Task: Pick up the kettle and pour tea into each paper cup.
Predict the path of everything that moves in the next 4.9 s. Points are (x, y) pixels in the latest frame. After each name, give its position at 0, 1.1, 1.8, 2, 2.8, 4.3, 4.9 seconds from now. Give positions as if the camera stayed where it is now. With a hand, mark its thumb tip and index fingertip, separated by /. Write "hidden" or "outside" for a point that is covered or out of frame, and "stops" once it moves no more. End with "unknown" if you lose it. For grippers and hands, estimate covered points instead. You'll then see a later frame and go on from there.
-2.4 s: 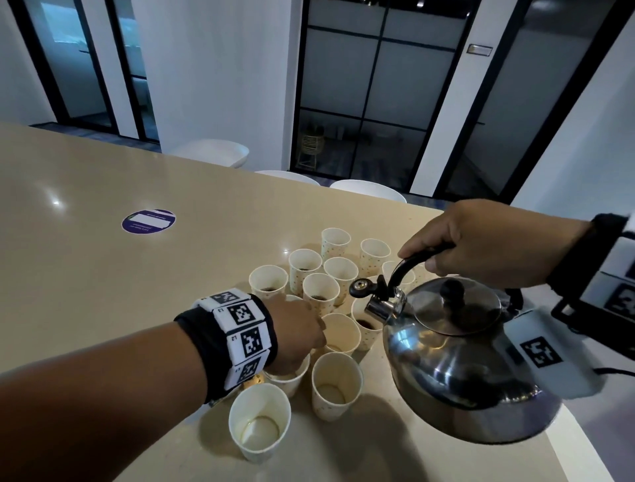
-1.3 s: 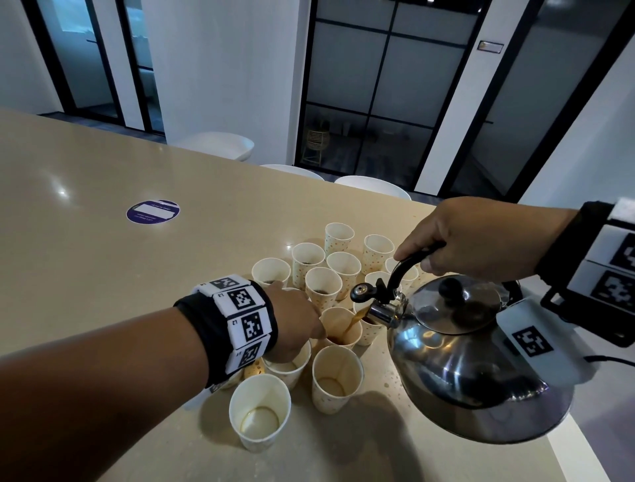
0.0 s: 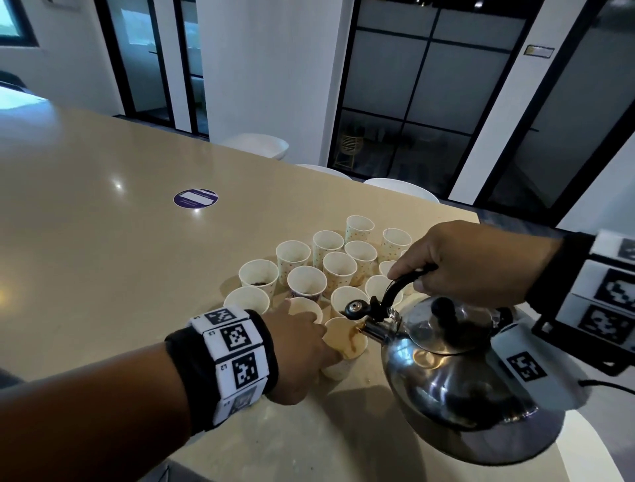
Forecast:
steel kettle: (466, 378) (444, 367) (373, 336) (362, 330) (365, 330) (312, 413) (320, 421)
left hand: (303, 371)/(331, 357) (280, 351)/(313, 317) (265, 362)/(276, 328) (260, 360)/(277, 330) (260, 355)/(280, 327) (203, 380)/(257, 364) (208, 374)/(259, 365)
right hand: (411, 276)/(379, 272) (416, 265)/(386, 254) (346, 241)/(322, 238) (341, 239)/(317, 237) (343, 240)/(321, 240) (304, 294)/(276, 289) (304, 300)/(279, 295)

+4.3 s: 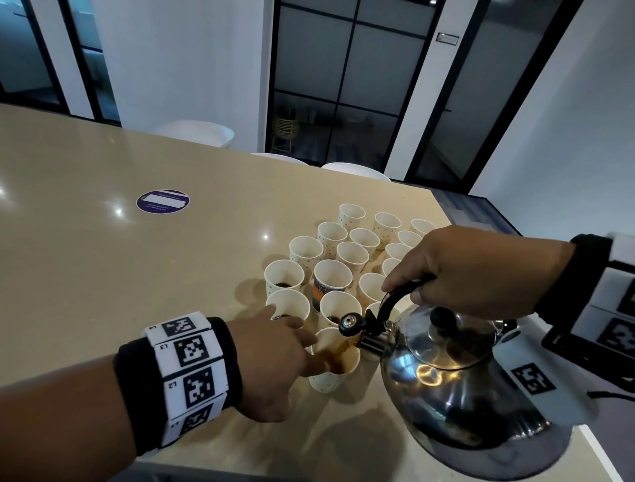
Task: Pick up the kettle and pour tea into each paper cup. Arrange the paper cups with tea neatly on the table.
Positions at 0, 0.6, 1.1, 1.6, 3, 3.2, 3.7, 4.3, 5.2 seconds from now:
steel kettle: (468, 390) (470, 394) (510, 388) (626, 392) (535, 357) (526, 356) (520, 356) (514, 326) hidden
left hand: (291, 391)/(331, 363) (295, 384)/(333, 363) (342, 363)/(350, 349) (499, 426)/(476, 387) (474, 423)/(453, 359) (476, 425)/(454, 362) (455, 404)/(447, 361) (402, 274)/(400, 274) (285, 252)/(293, 253)
right hand: (407, 289)/(371, 289) (403, 295)/(370, 294) (486, 277)/(453, 267) (625, 306)/(598, 285) (557, 309)/(533, 290) (559, 308)/(535, 289) (558, 317)/(537, 294) (445, 278)/(435, 264) (329, 235)/(334, 240)

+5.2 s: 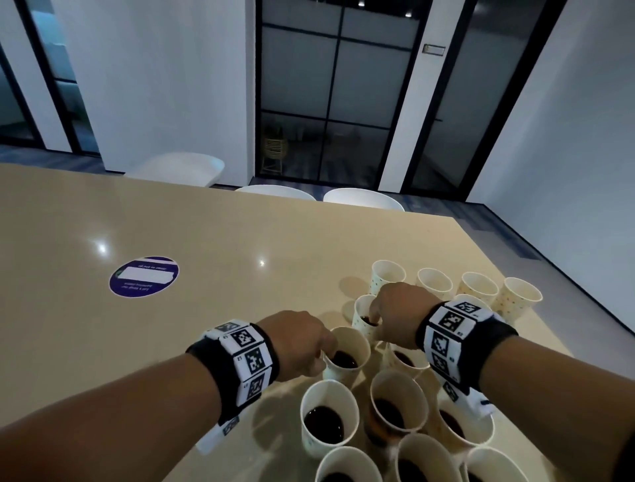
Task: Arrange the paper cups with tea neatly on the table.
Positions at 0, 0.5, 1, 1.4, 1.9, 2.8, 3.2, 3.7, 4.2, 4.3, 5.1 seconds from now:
dotted paper cup: (345, 354) (273, 307) (213, 263) (205, 259) stops
dotted paper cup: (366, 316) (349, 312) (261, 265) (248, 262) (249, 262) (254, 254) stops
dotted paper cup: (387, 275) (387, 275) (387, 275) (387, 275) (387, 275) (387, 275) (387, 281) (376, 282) (275, 282) (238, 287) (172, 310)
dotted paper cup: (434, 283) (434, 283) (434, 283) (434, 283) (434, 283) (434, 283) (424, 289) (421, 283) (322, 265) (293, 271) (219, 288)
left hand: (319, 361)/(327, 356) (258, 309)/(259, 308) (199, 264)/(201, 267) (190, 259)/(192, 262) (189, 260)/(194, 262) (355, 280)/(355, 274) (381, 283)/(377, 278) (366, 281)/(363, 282) (264, 283)/(260, 287) (226, 288)/(218, 294) (148, 311)/(144, 318)
right hand: (377, 328)/(384, 333) (353, 299)/(362, 306) (260, 259)/(270, 260) (249, 256)/(255, 260) (251, 258)/(256, 262) (412, 268)/(412, 269) (436, 289)/(447, 289) (438, 275)/(437, 279) (327, 257)/(330, 259) (300, 261)/(305, 265) (223, 282)/(228, 288)

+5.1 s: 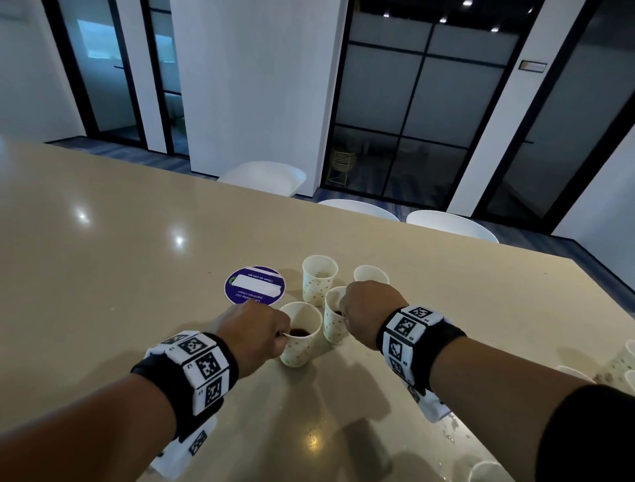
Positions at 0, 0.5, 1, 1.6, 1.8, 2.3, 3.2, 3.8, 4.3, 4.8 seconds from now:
dotted paper cup: (577, 442) (577, 442) (577, 442) (577, 442) (577, 442) (582, 443) (401, 325) stops
dotted paper cup: (577, 395) (577, 395) (577, 395) (577, 395) (577, 395) (570, 388) (439, 303) (420, 302) stops
left hand: (282, 333)/(276, 339) (283, 344)/(282, 350) (291, 350)/(305, 323) (510, 357)/(495, 352) (562, 406)/(564, 396) (557, 433)/(552, 426) (392, 328)/(388, 328) (390, 328)/(387, 329) (385, 331)/(384, 325) (534, 345)/(523, 349)
right hand: (352, 312)/(356, 319) (357, 314)/(355, 319) (368, 307)/(365, 302) (621, 341)/(605, 336) outside/(625, 368) (612, 411)/(610, 411) (460, 297)/(463, 299) (441, 300)/(449, 307) (442, 301)/(439, 300) outside

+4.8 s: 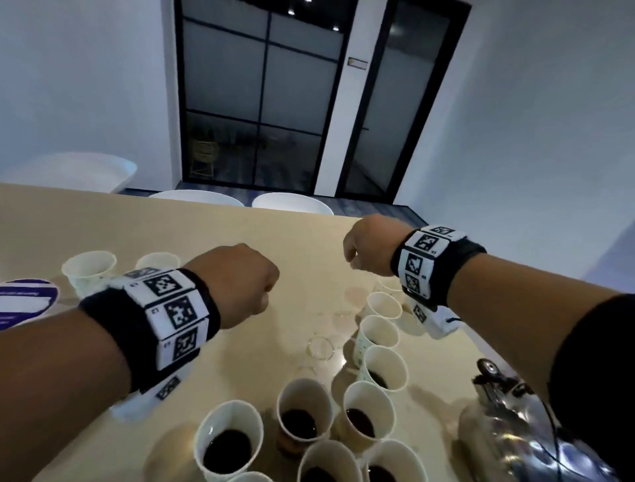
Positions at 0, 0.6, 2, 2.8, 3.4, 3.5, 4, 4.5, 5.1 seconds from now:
dotted paper cup: (376, 338) (376, 338) (169, 308) (129, 350) (131, 348) (131, 348) (131, 348) (132, 342) (132, 342)
dotted paper cup: (382, 308) (382, 308) (253, 285) (236, 311) (240, 315) (241, 312) (243, 311) (248, 307) (248, 307)
left hand: (262, 291)/(258, 297) (360, 333)/(377, 325) (142, 305)/(145, 304) (102, 360)/(107, 355) (105, 360)/(110, 353) (106, 359)/(109, 352) (107, 355)/(111, 349) (104, 364)/(119, 338) (276, 330)/(273, 330)
right hand: (353, 261)/(350, 261) (418, 314)/(402, 305) (266, 266)/(268, 272) (249, 305)/(254, 309) (258, 305)/(265, 306) (257, 301)/(263, 303) (262, 304)/(267, 306) (260, 308)/(266, 296) (411, 250)/(402, 249)

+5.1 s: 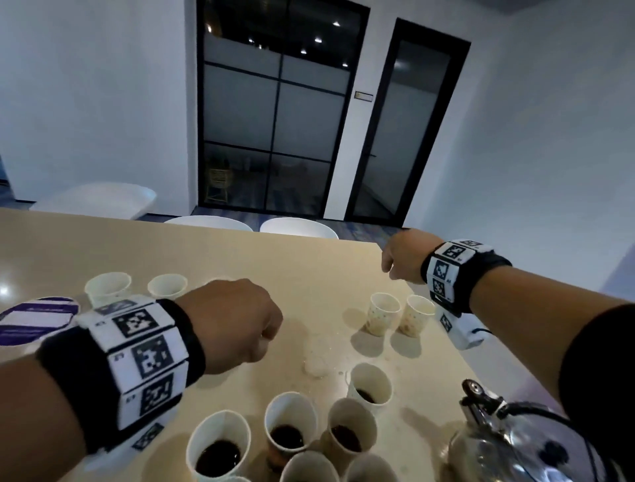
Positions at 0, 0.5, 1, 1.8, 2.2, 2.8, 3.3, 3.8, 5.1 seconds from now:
blue and orange paper cup: (291, 427) (291, 427) (284, 415) (212, 365) (207, 362) stops
dotted paper cup: (382, 313) (383, 314) (360, 305) (271, 293) stops
dotted paper cup: (218, 445) (218, 445) (218, 445) (218, 445) (218, 445) (218, 445) (218, 445) (226, 441) (68, 415)
dotted paper cup: (369, 386) (369, 386) (369, 386) (369, 386) (369, 386) (369, 386) (369, 386) (361, 382) (284, 336)
left hand: (261, 343)/(260, 343) (291, 394)/(291, 385) (272, 384)/(263, 385) (190, 336)/(185, 341) (186, 333)/(185, 336) (196, 316)/(188, 325) (190, 449)/(213, 424) (194, 459)/(191, 461) (35, 431)/(40, 431)
right hand: (392, 273)/(386, 272) (390, 314)/(398, 310) (363, 294)/(367, 294) (281, 285)/(283, 281) (280, 291)/(281, 289) (301, 277)/(294, 277) (364, 359)/(358, 364) (373, 396)/(381, 397) (295, 331)/(297, 335)

